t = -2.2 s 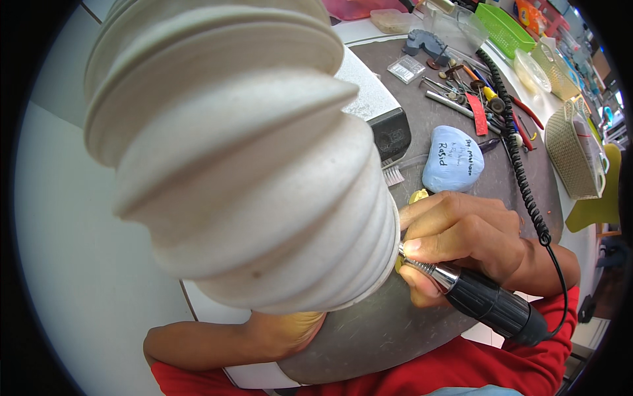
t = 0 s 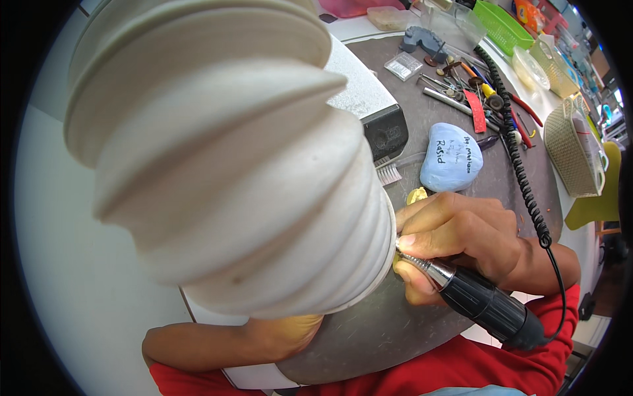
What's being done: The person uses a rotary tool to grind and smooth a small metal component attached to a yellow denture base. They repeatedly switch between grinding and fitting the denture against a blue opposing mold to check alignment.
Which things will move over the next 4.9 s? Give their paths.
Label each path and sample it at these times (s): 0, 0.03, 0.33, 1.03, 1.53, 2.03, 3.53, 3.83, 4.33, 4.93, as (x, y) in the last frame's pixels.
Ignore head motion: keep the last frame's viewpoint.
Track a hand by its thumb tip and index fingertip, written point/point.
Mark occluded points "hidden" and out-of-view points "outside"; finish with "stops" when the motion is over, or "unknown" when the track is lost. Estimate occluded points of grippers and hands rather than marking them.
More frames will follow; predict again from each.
left hand: (343, 259)/(351, 243) (344, 259)/(351, 243) (342, 263)/(348, 244) (342, 261)/(342, 234) (355, 259)/(359, 227) (367, 264)/(379, 241) (372, 263)/(382, 244) stops
right hand: (397, 263)/(406, 241) (398, 263)/(407, 241) (400, 264)/(407, 241) (402, 267)/(421, 243) (406, 266)/(415, 249) (406, 267)/(414, 240) (400, 266)/(405, 245) stops

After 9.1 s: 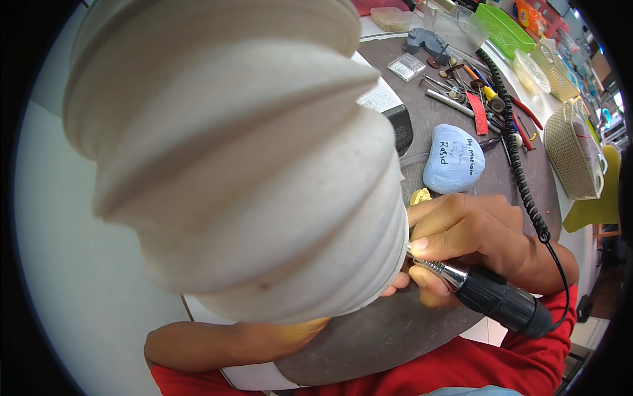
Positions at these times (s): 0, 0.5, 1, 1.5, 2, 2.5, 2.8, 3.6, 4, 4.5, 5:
black and silver rotary handpiece: (482, 291) (484, 292) (482, 293) (479, 296) (482, 288) (484, 285) (482, 285) (483, 291) (482, 286) (482, 283) (494, 261)
left hand: (379, 262)/(385, 240) (357, 259)/(368, 233) (358, 259)/(368, 238) (372, 267)/(379, 245) (374, 260)/(382, 243) (376, 260)/(385, 246) (373, 260)/(383, 238) (373, 263)/(380, 234) (375, 263)/(384, 234) (375, 259)/(383, 231) (380, 256)/(380, 235)
right hand: (410, 271)/(417, 248) (405, 268)/(422, 246) (404, 266)/(412, 248) (402, 273)/(410, 253) (404, 267)/(413, 243) (411, 264)/(422, 237) (409, 263)/(423, 237) (408, 270)/(414, 246) (409, 266)/(416, 238) (410, 263)/(420, 233) (419, 244)/(429, 224)

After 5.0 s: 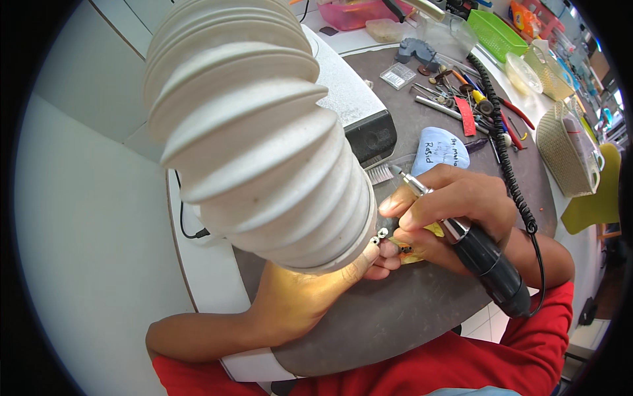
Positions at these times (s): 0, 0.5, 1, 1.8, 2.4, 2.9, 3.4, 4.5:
black and silver rotary handpiece: (475, 249) (470, 264) (462, 253) (464, 260) (571, 190) (549, 323) (553, 264) (523, 222)
small metal dental crown piece: (380, 237) (382, 238) (384, 234) (379, 236) (353, 231) (353, 236) stops
green-tipped grinding bur: (397, 170) (396, 179) (395, 162) (392, 177) (519, 254) (552, 382) (589, 189) hidden
left hand: (369, 248)/(370, 230) (366, 239)/(372, 218) (366, 247)/(372, 217) (367, 254)/(361, 223) (351, 241)/(355, 222) (500, 313)/(561, 290) (532, 301)/(536, 264) (539, 262)/(529, 242)
right hand: (403, 236)/(409, 215) (393, 248)/(403, 230) (389, 248)/(401, 218) (395, 239)/(397, 223) (546, 187)/(513, 172) (571, 306)/(547, 300) (565, 294)/(551, 248) (456, 83)/(468, 85)

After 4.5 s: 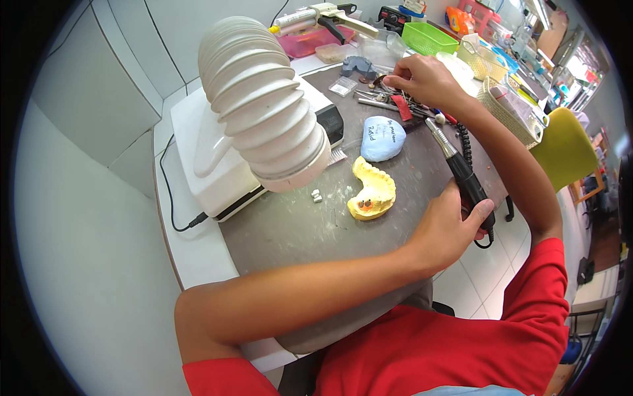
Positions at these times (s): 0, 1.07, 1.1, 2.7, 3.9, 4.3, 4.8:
black and silver rotary handpiece: (464, 176) (460, 177) (459, 176) (480, 141) (422, 97) (413, 123) (415, 160)
small metal dental crown piece: (316, 196) (316, 196) (316, 196) (316, 196) (322, 181) (338, 168) (353, 181)
brown cutting disc on mandrel: hidden (405, 94) (407, 96) hidden (361, 58) (361, 119) (382, 181)
left hand: (489, 202)/(477, 193) (486, 204)/(476, 196) (486, 204)/(476, 196) (438, 234)/(435, 205) (318, 185)/(320, 172) (333, 177)/(329, 163) (348, 187)/(346, 172)
right hand: (390, 84)/(402, 85) (417, 104)/(409, 94) (418, 105)/(409, 96) (481, 106)/(456, 120) (409, 101)/(407, 77) (419, 131)/(405, 114) (380, 207)/(410, 161)

